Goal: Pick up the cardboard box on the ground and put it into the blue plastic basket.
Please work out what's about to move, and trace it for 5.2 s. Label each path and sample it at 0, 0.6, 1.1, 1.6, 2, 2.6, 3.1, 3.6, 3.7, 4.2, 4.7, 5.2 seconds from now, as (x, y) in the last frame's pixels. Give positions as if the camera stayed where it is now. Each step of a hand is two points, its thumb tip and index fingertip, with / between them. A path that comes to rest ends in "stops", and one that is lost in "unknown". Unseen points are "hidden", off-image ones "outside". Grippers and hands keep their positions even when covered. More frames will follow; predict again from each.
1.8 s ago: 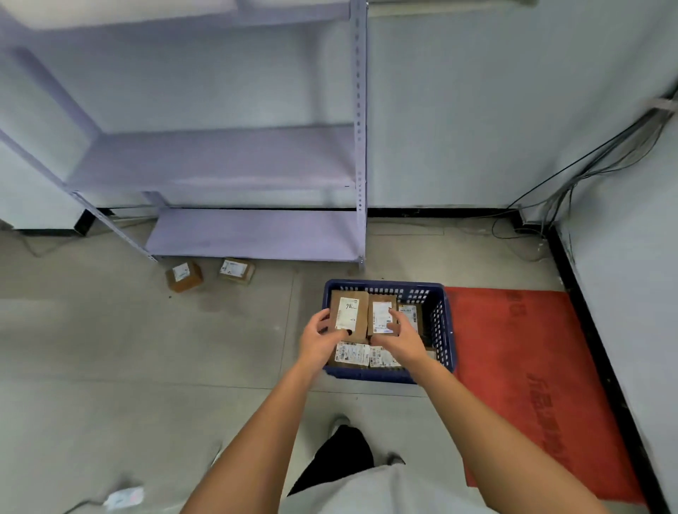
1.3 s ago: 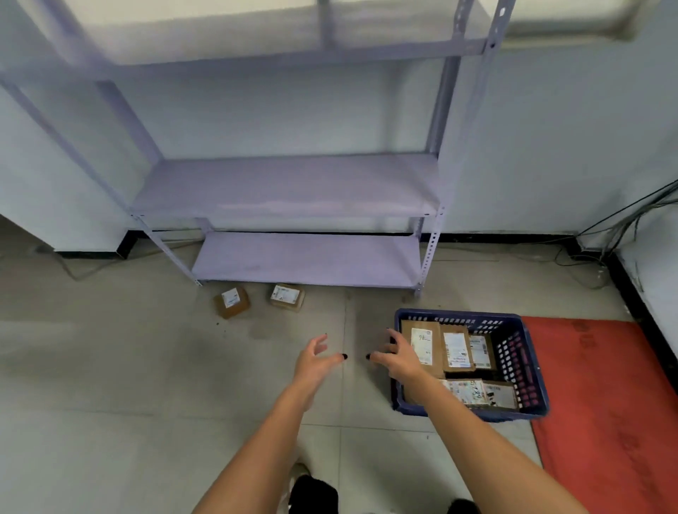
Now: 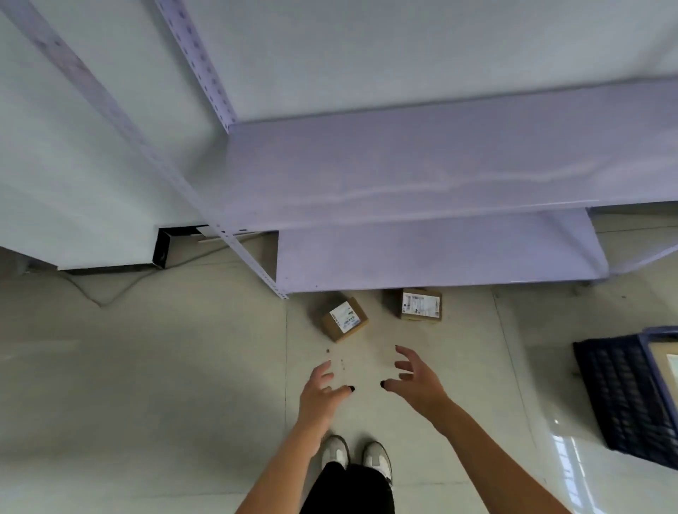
small cardboard box with white and blue label: (344, 319) (344, 319) (352, 342) (552, 477) outside outside outside outside outside stops
left hand: (352, 389)/(334, 365) (335, 340)/(319, 331) (340, 359)/(324, 339) outside/(486, 466) outside outside outside outside outside outside (673, 396)/(643, 376) (473, 353)/(457, 339)
right hand: (381, 386)/(392, 350) (359, 328)/(367, 314) (369, 353)/(377, 342) outside/(628, 486) outside outside outside outside outside outside outside (511, 361)/(511, 341)

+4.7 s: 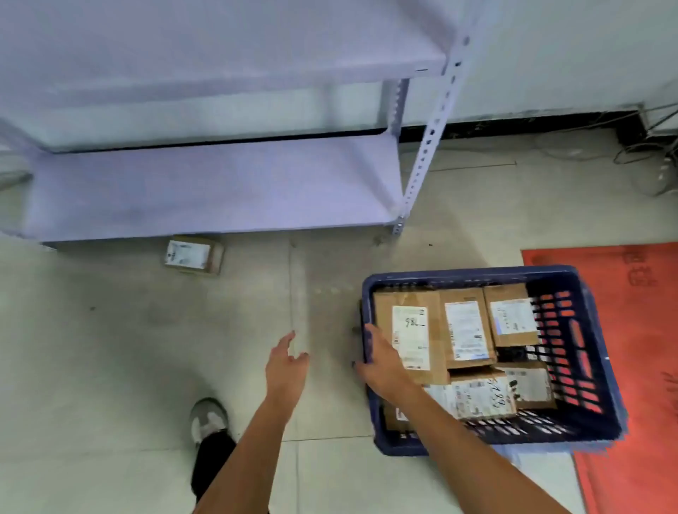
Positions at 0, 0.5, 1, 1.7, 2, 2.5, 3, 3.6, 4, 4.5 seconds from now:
small cardboard box with large white label: (193, 254) (193, 254) (196, 253) (127, 365) (257, 478) outside outside (556, 385) (558, 398) (549, 390)
left hand: (304, 353)/(296, 329) (135, 304)/(135, 288) (180, 265)/(176, 257) (60, 418)/(66, 381) outside outside outside (545, 394)/(515, 374) (542, 399)/(517, 382) (541, 399)/(518, 372)
right hand: (353, 363)/(365, 322) (173, 314)/(202, 290) (196, 264)/(224, 249) (121, 391)/(181, 314) outside/(372, 398) outside outside (592, 416)/(596, 377) (580, 417)/(600, 386) (575, 404)/(585, 371)

